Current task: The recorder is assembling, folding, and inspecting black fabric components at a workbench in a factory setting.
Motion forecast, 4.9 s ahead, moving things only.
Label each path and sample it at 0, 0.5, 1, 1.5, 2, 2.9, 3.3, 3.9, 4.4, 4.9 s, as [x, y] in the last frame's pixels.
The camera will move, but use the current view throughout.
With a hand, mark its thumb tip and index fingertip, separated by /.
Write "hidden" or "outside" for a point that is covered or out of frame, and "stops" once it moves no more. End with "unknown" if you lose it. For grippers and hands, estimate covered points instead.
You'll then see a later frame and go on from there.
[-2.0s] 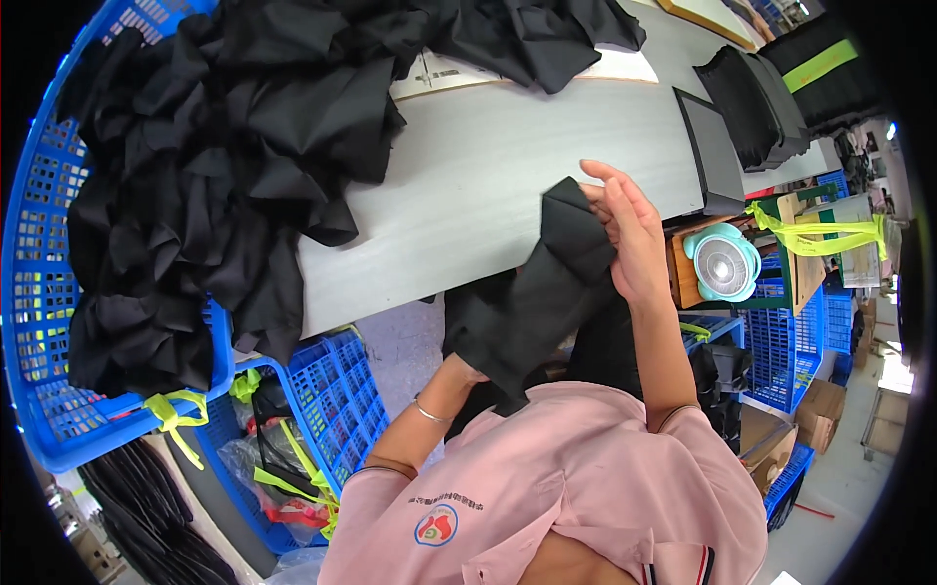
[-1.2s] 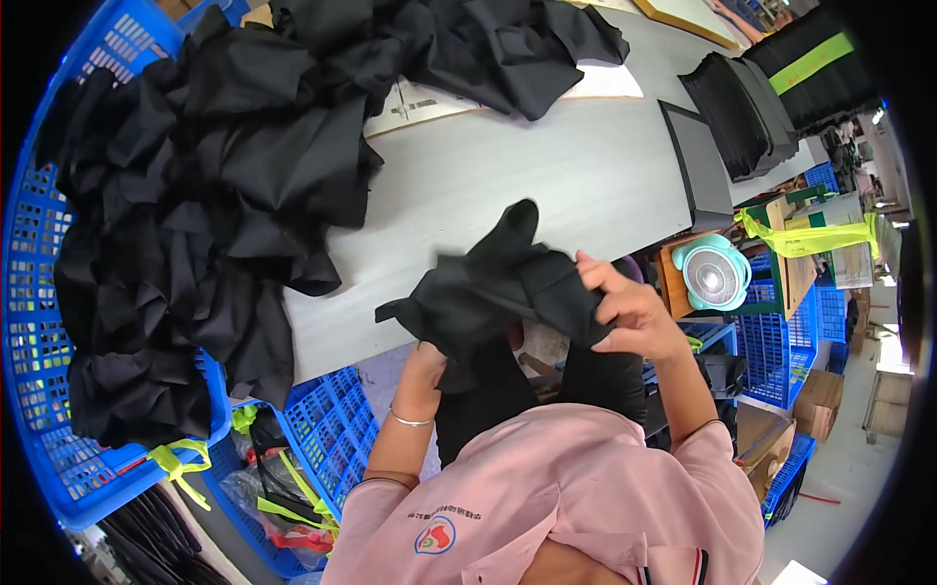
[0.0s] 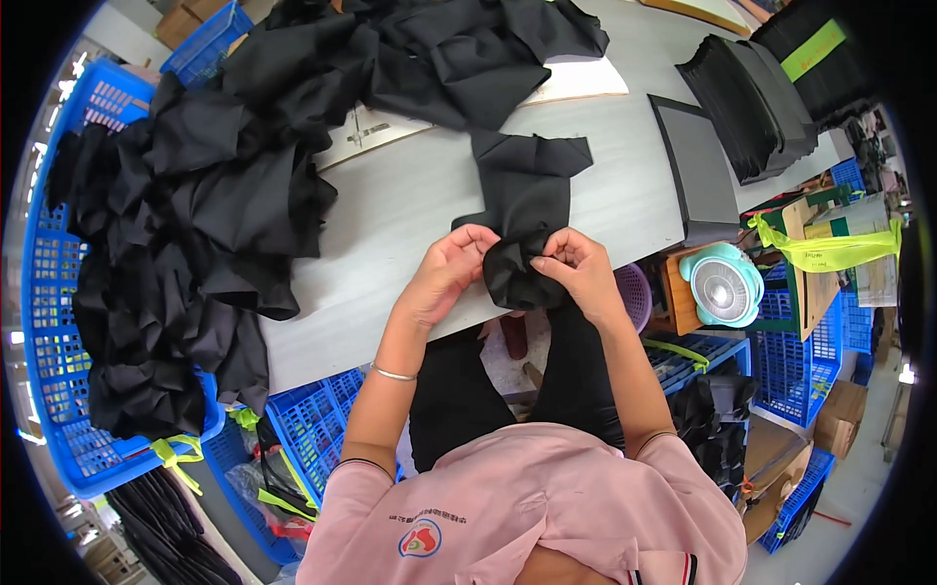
black fabric sleeve with loop: [523, 216] [533, 219] [546, 195] [536, 196] [550, 200] [576, 241] [576, 241] [576, 241] [608, 235] [644, 321]
dark gray stiffener panel: [695, 167] [695, 167] [695, 167] [695, 167] [696, 165] [564, 324] [507, 345] [555, 341] [573, 351] [585, 363]
left hand: [484, 247]/[493, 234] [513, 295]/[507, 277] [497, 230]/[492, 220] [470, 261]/[457, 222] [525, 221]/[516, 199] [547, 379]/[581, 308] [518, 379]/[534, 329] [570, 360]/[561, 323] [519, 277]/[539, 240] [577, 383]/[596, 343]
right hand: [535, 262]/[546, 256] [548, 278]/[548, 265] [596, 233]/[590, 225] [593, 249]/[604, 246] [678, 193]/[697, 190] [595, 406]/[591, 406] [580, 404]/[586, 402] [580, 392]/[587, 354] [589, 366]/[592, 328] [607, 298]/[587, 281]

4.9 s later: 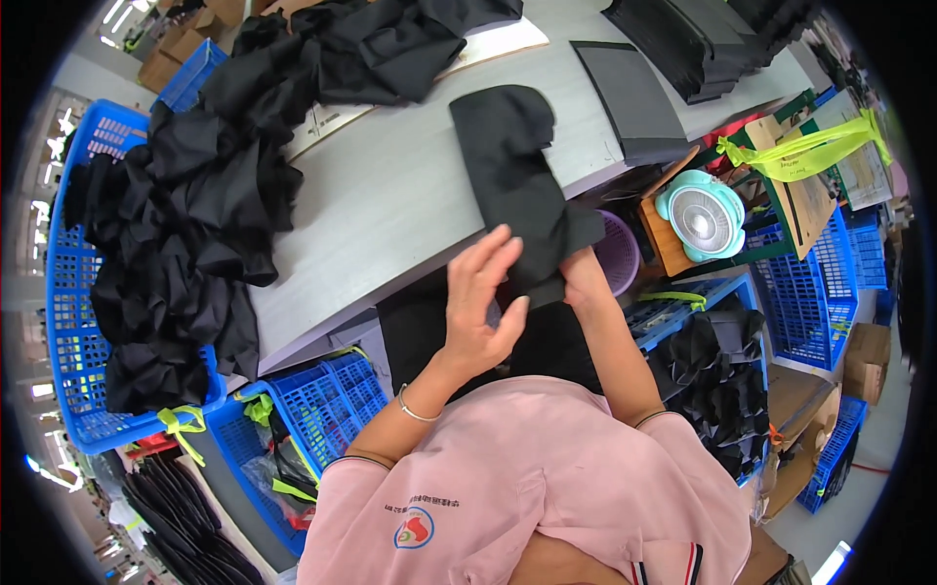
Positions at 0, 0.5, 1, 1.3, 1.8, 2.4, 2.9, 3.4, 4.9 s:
black fabric sleeve with loop: [521, 187] [513, 191] [502, 200] [495, 201] [464, 186] [467, 175] [474, 216] [520, 276] [757, 460]
dark gray stiffener panel: [545, 292] [537, 293] [530, 295] [522, 298] hidden hidden hidden hidden hidden
left hand: [518, 296]/[515, 243] [498, 272]/[505, 225] [511, 287]/[507, 235] [509, 293]/[499, 244] [451, 276]/[452, 251] [494, 273]/[502, 270] [453, 279]/[469, 264] [474, 302]/[478, 290] [525, 356]/[529, 353]
right hand: [545, 219]/[528, 210] [556, 221]/[529, 209] [546, 222]/[523, 214] [541, 223]/[520, 215] [495, 245]/[485, 230] [482, 268]/[479, 253] [497, 316]/[492, 299] [529, 279]/[539, 272] [769, 472]/[764, 472]

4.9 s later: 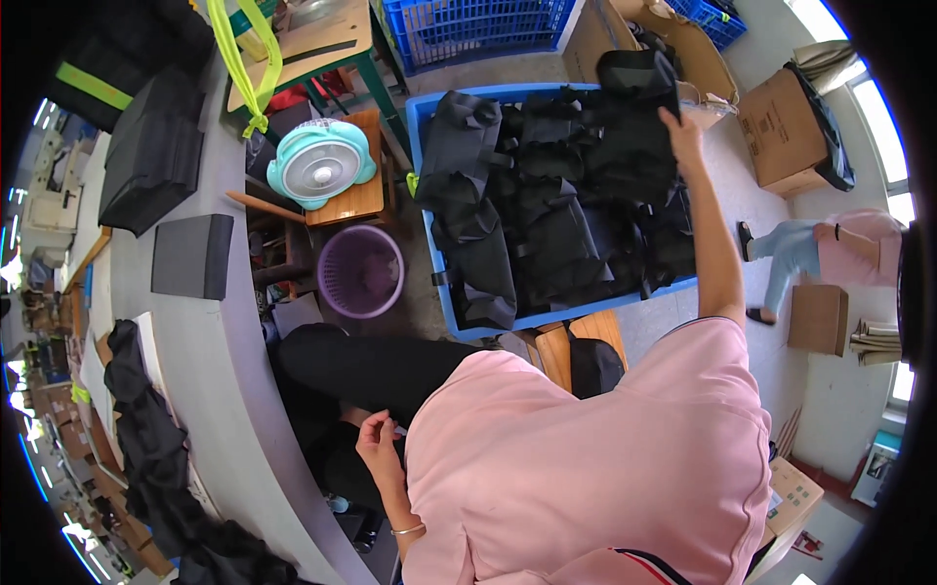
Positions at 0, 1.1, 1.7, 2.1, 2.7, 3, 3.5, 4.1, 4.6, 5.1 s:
black fabric sleeve with stiffener: [460, 154] [461, 149] [419, 269] [416, 293] [432, 267] [515, 148] hidden hidden hidden hidden
black fabric sleeve with loop: [155, 442] [155, 442] [155, 442] [155, 442] [155, 442] [155, 442] [155, 442] [155, 442] [153, 439] [214, 517]
left hand: [388, 419]/[387, 414] [394, 411]/[397, 409] [372, 274]/[343, 258] [363, 291]/[351, 288] [360, 308]/[360, 279] [363, 306]/[368, 281] [354, 390]/[357, 378] [354, 403]/[356, 391] [323, 467]/[314, 452] [259, 467]/[232, 464]
right hand: [659, 109]/[659, 113] [466, 195]/[467, 167] [458, 279]/[441, 265] [447, 298]/[434, 295] [510, 247]/[490, 227] [602, 167]/[591, 142] [677, 150]/[685, 144] [299, 307]/[280, 310] [172, 403]/[177, 396] [259, 460]/[262, 460]

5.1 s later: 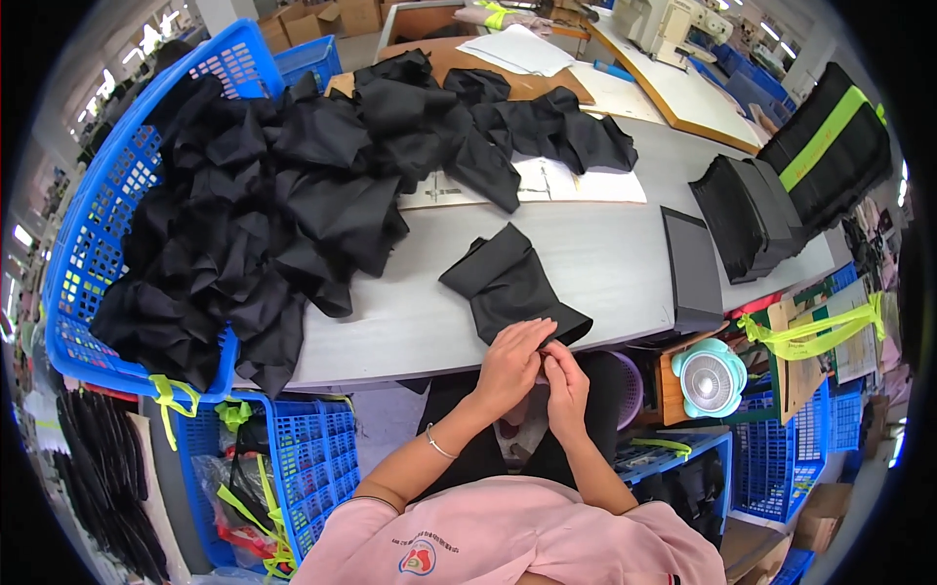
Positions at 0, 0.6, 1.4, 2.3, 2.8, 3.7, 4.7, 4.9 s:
black fabric sleeve with loop: [512, 290] [582, 382] [607, 369] [533, 341] [572, 385] [565, 455] [489, 384] [510, 407]
left hand: [540, 352]/[550, 319] [590, 471]/[598, 463] [581, 452]/[574, 396] [500, 283]/[502, 288] [561, 369]/[555, 369] [547, 437]/[568, 429] [532, 401]/[544, 386] [539, 417]/[550, 398]
right hand: [549, 355]/[539, 351] [544, 389]/[547, 361] [576, 309]/[573, 297] [511, 398]/[504, 374] [573, 371]/[597, 335] [506, 385]/[510, 408] [535, 413]/[536, 403] [548, 376]/[563, 363]

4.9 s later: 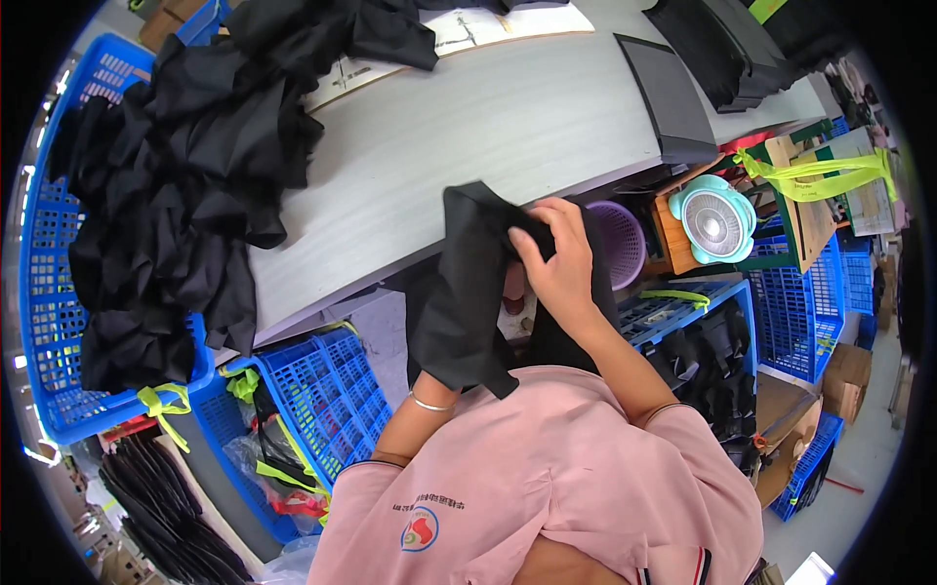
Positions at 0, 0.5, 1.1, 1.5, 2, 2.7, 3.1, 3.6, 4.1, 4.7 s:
black fabric sleeve with loop: [468, 285] [490, 310] [465, 281] [465, 278] [453, 178] [486, 141] [468, 134] [461, 136] [477, 110] [475, 120]
left hand: [524, 288]/[533, 264] [495, 291]/[501, 259] [495, 290]/[493, 251] [477, 281]/[474, 247] [429, 239]/[435, 210] [456, 176]/[445, 143] [458, 187]/[461, 178] [480, 216]/[464, 201] [450, 158]/[454, 156] [471, 161]/[468, 140]
right hand: [522, 237]/[536, 218] [564, 181]/[538, 189] [537, 239]/[529, 217] [539, 240]/[539, 223] [557, 135]/[556, 134] [519, 218]/[530, 202] [497, 195]/[511, 180] [499, 185]/[504, 179] [538, 147]/[540, 147] [542, 180]/[545, 168]

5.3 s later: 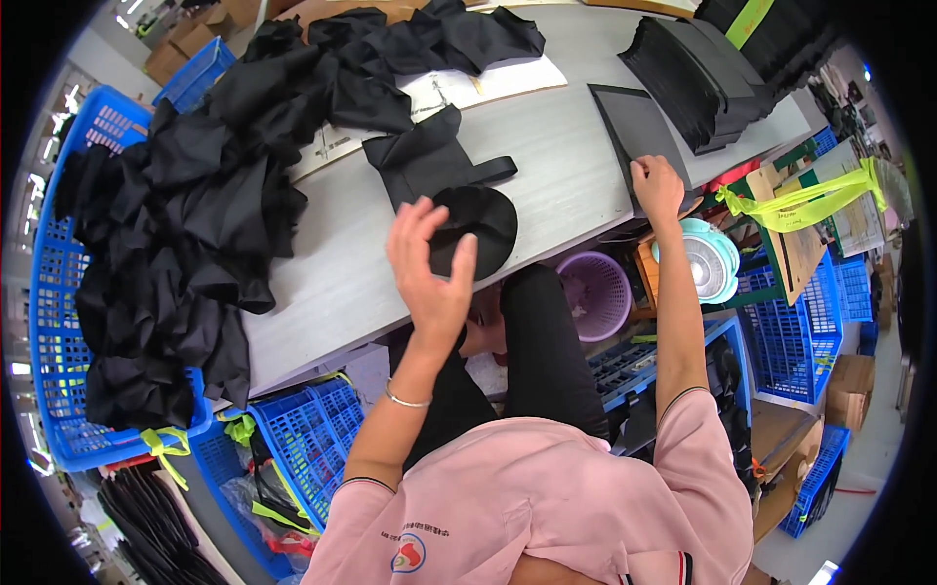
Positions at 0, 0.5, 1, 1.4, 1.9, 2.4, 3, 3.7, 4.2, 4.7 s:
black fabric sleeve with loop: [447, 193] [447, 193] [447, 193] [447, 193] [434, 187] [438, 186] [511, 245] [519, 253] [512, 255] [505, 251]
dark gray stiffener panel: [640, 142] [492, 269] [448, 352] [469, 334] [512, 328] [504, 336] [516, 348] [531, 362] hidden hidden
left hand: [470, 240]/[447, 215] [475, 312]/[503, 267] [456, 361]/[459, 297] [485, 337]/[486, 301] [449, 249]/[446, 232] [412, 262]/[430, 222] [522, 363]/[525, 315] [496, 360]/[497, 317] [489, 351]/[493, 313] [471, 340]/[472, 293]
right hand: [634, 165]/[644, 163] [536, 355]/[533, 349] [525, 383]/[529, 381] [520, 373]/[518, 344] [538, 352]/[534, 321] [528, 355]/[525, 322] [517, 312]/[519, 285] [543, 293]/[522, 274] [533, 287]/[515, 272] [523, 276]/[507, 261]

